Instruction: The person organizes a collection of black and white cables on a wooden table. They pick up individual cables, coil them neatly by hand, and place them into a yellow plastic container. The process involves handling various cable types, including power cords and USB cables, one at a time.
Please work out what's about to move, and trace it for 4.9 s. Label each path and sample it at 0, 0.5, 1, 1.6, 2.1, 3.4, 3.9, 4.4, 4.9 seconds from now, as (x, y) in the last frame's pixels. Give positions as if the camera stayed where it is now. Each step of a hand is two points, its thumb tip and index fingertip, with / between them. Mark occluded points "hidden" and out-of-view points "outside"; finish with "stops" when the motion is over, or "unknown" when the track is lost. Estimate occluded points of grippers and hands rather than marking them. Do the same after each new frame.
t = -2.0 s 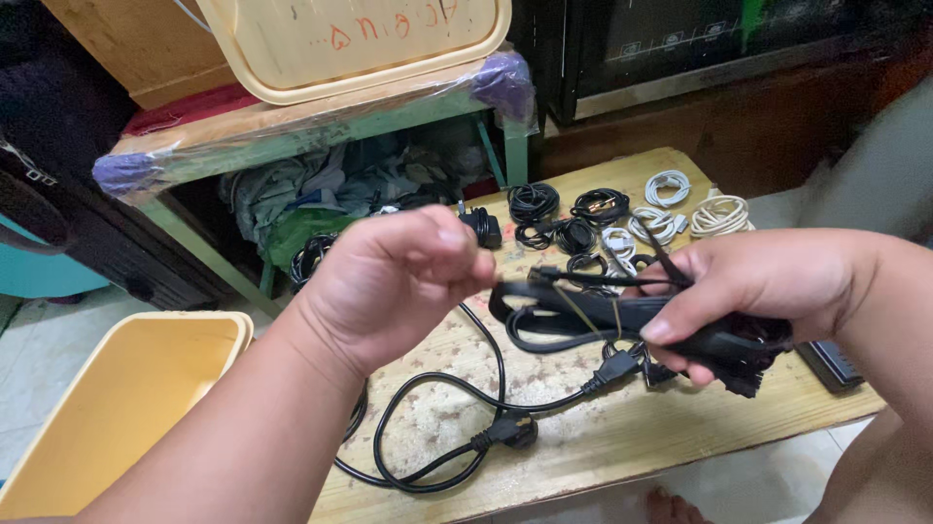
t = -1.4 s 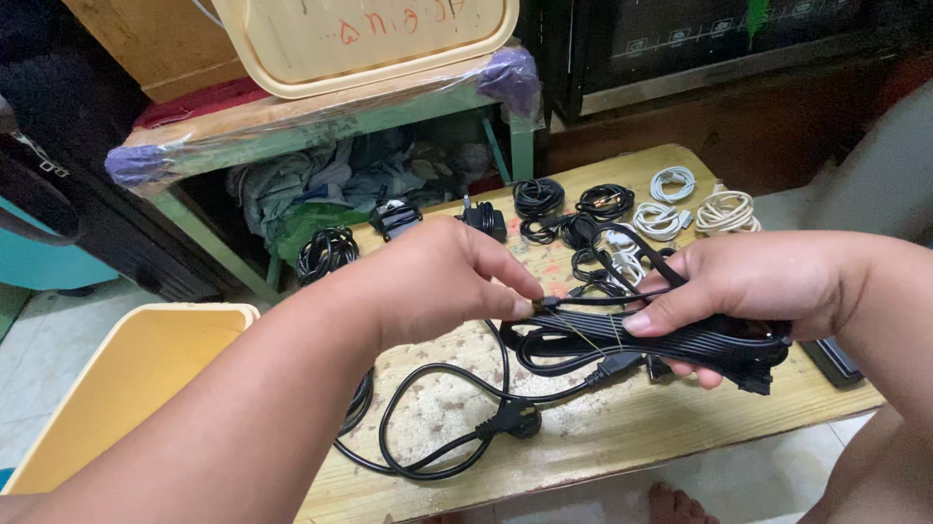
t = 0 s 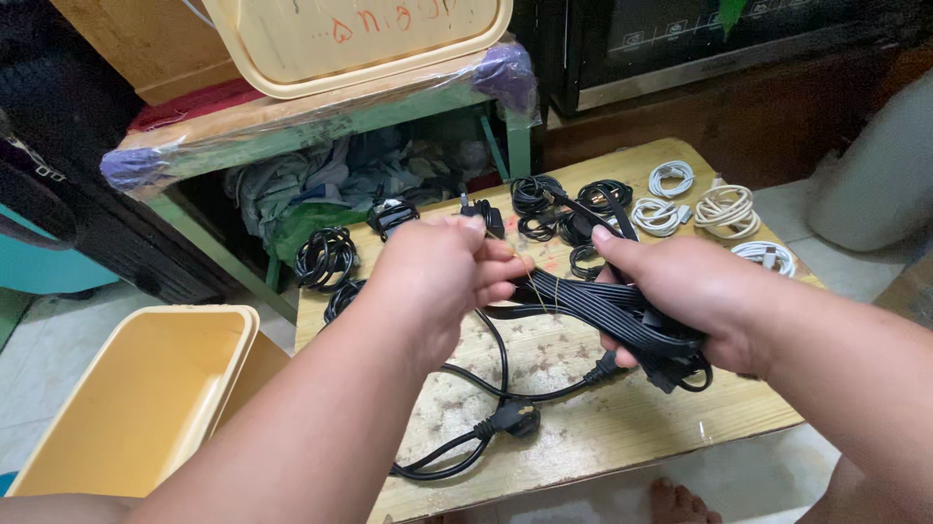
flat black ribbon cable bundle: (612, 309) (623, 295) (616, 295) (593, 306) (599, 309) (587, 279) (592, 277) (584, 284) (668, 237)
thin yellow rubber band: (534, 284) (572, 281) (492, 249) hidden hidden hidden hidden hidden hidden
left hand: (474, 219)/(496, 234) (445, 298)/(431, 306) (397, 175)/(421, 212) (508, 214)/(511, 248) (520, 220)/(513, 227) (617, 228)/(548, 230) (621, 239)/(593, 251) (559, 213)/(561, 220) (570, 255)/(542, 305)
right hand: (598, 234)/(600, 299) (619, 235)/(628, 294) (608, 248)/(632, 312) (579, 259)/(583, 317) (543, 315)/(577, 339) (552, 312)/(580, 321) (566, 321)/(589, 310) (559, 296)/(533, 255) (640, 208)/(646, 211)

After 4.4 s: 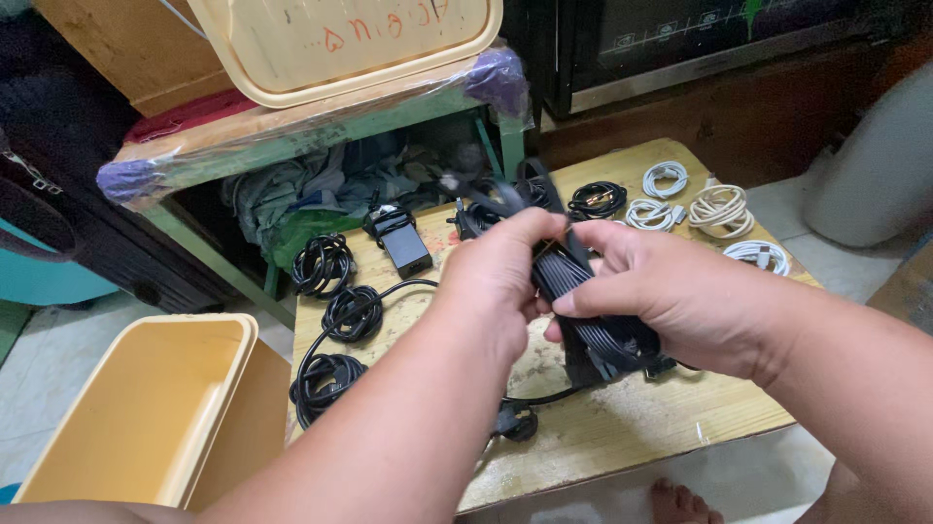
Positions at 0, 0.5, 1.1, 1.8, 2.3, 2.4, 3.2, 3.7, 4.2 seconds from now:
flat black ribbon cable bundle: (580, 291) (656, 247) (608, 240) (551, 272) (507, 275) (497, 271) (592, 346) (607, 231) (570, 234)
thin yellow rubber band: hidden hidden hidden (544, 281) (518, 268) (489, 265) (562, 241) (604, 227) (494, 182)
left hand: (555, 219)/(556, 227) (565, 263)/(539, 313) (490, 215)/(485, 184) (508, 212)/(529, 241) (482, 201)/(495, 235) (475, 179)/(497, 215) (661, 265)/(620, 271) (495, 254)/(481, 280) (466, 129)/(512, 161)
right hand: (555, 304)/(529, 263) (636, 213)/(642, 215) (610, 202)/(611, 213) (558, 294)/(556, 277) (535, 290)/(537, 280) (534, 302)/(537, 290) (563, 319)/(555, 283) (627, 197)/(595, 231) (582, 262)/(574, 262)

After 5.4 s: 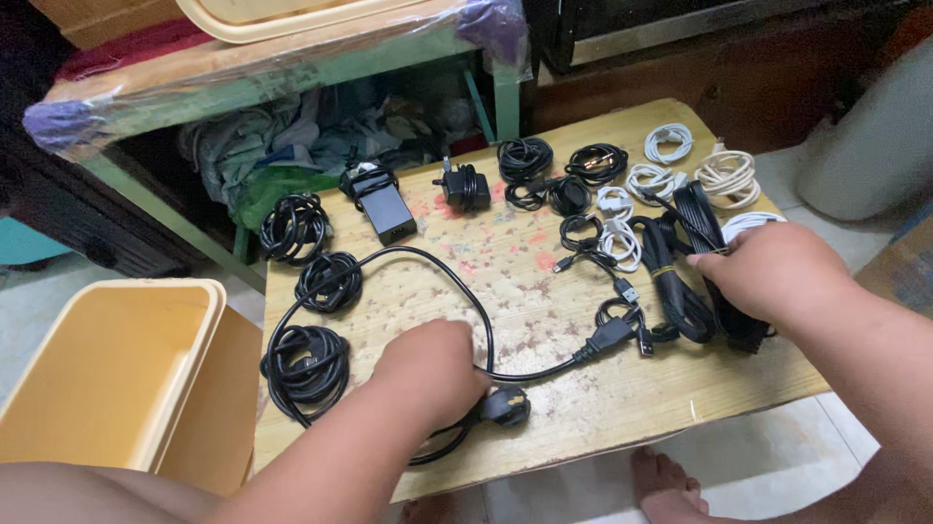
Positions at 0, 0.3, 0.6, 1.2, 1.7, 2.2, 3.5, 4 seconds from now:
flat black ribbon cable bundle: (711, 250) (770, 314) stops
thick black power cord: (484, 373) (424, 356) (407, 361) (375, 494) (542, 479) (337, 428) (577, 295) (613, 197)
thin yellow rubber band: (714, 250) (733, 265) (759, 286) stops
left hand: (486, 386)/(464, 364) (525, 407)/(519, 387) (509, 396)/(517, 386) (522, 169)/(531, 171) (631, 196)/(619, 217) (605, 237)/(546, 244) (574, 267)/(544, 272) (547, 189)/(546, 234)
right hand: (694, 265)/(735, 277) (639, 299)/(638, 257) (601, 385)/(573, 364) (645, 144)/(652, 176) outside (632, 117)/(640, 129) (566, 206)/(584, 266) outside/(652, 45)

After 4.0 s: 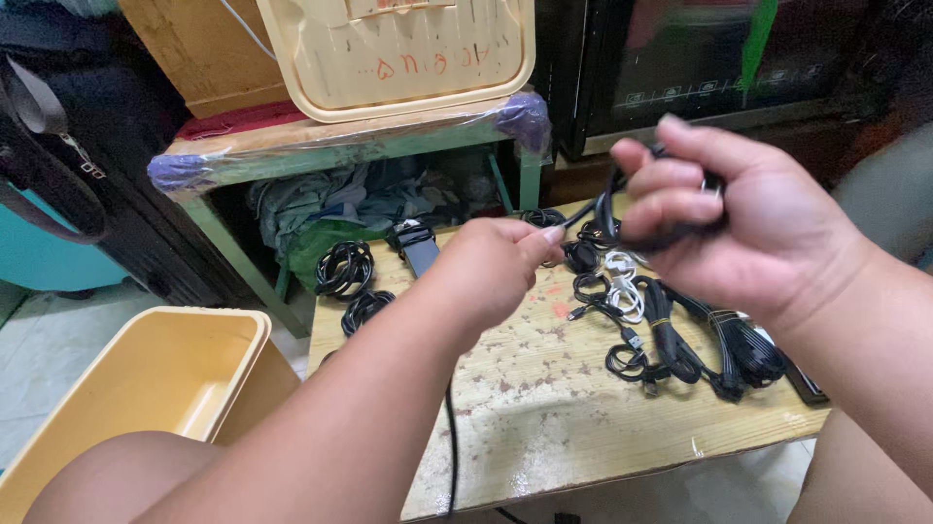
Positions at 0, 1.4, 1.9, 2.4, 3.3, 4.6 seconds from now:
thick black power cord: (612, 218) (711, 237) (628, 320) (657, 376) (641, 282) (645, 327)
left hand: (563, 235)/(561, 269) (649, 353)/(614, 365) (612, 383)/(591, 382) (570, 406)/(555, 447) (587, 367)/(590, 371) (598, 242)/(603, 271)
right hand: (674, 119)/(636, 147) (740, 123)/(698, 169) (595, 314)/(649, 360) (643, 332)/(625, 386) (585, 285)/(618, 324) (634, 290)/(618, 296)

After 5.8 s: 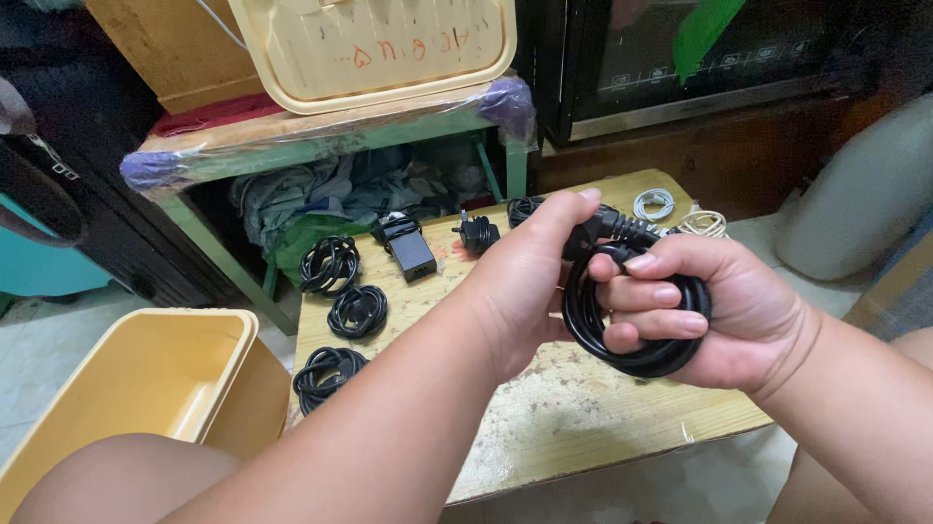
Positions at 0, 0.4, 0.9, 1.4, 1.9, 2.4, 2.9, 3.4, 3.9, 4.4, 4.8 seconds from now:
thick black power cord: (634, 303) (626, 289) (606, 295) (613, 294) (624, 275) (621, 265) (621, 255) (620, 252) (623, 260) (615, 251) (623, 242)
left hand: (584, 186)/(619, 251) (581, 176)/(605, 219) (561, 181)/(585, 226) (589, 205)/(589, 247) (604, 225)/(621, 233) (602, 220)/(618, 204) (598, 216)/(611, 195) (607, 227)/(611, 197) (612, 253)/(604, 225) (605, 240)/(612, 222) (614, 222)/(619, 206)
right hand: (641, 264)/(611, 272) (613, 247)/(594, 257) (587, 234)/(572, 249) (609, 257)/(610, 263) (620, 242)/(622, 249) (614, 241)/(621, 239) (619, 238)/(615, 232) (625, 243)/(611, 229) (624, 254)/(594, 239) (621, 242)/(592, 227) (632, 228)/(599, 214)

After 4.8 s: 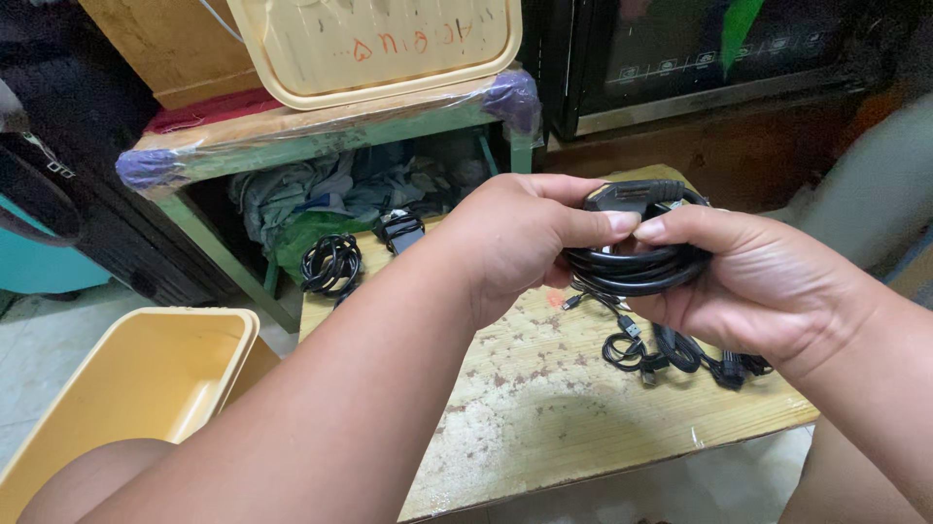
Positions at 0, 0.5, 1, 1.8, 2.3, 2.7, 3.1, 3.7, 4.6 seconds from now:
thick black power cord: (637, 243) (627, 256) (622, 242) (603, 283) (595, 262) (587, 260) (587, 272) (567, 266) (560, 255)
left hand: (629, 223)/(634, 206) (629, 250)/(630, 234) (615, 190)/(612, 201) (578, 268)/(581, 272) (579, 242)/(577, 238) (576, 246)/(572, 222) (573, 271)/(558, 252) (544, 260)/(542, 263) (546, 229)/(549, 239)
right hand: (647, 228)/(611, 213) (635, 193)/(612, 215) (623, 174)/(597, 199) (592, 241)/(585, 264) (595, 218)/(584, 239) (608, 218)/(587, 236) (587, 240)/(589, 246) (572, 248)/(575, 251) (570, 236)/(558, 235)

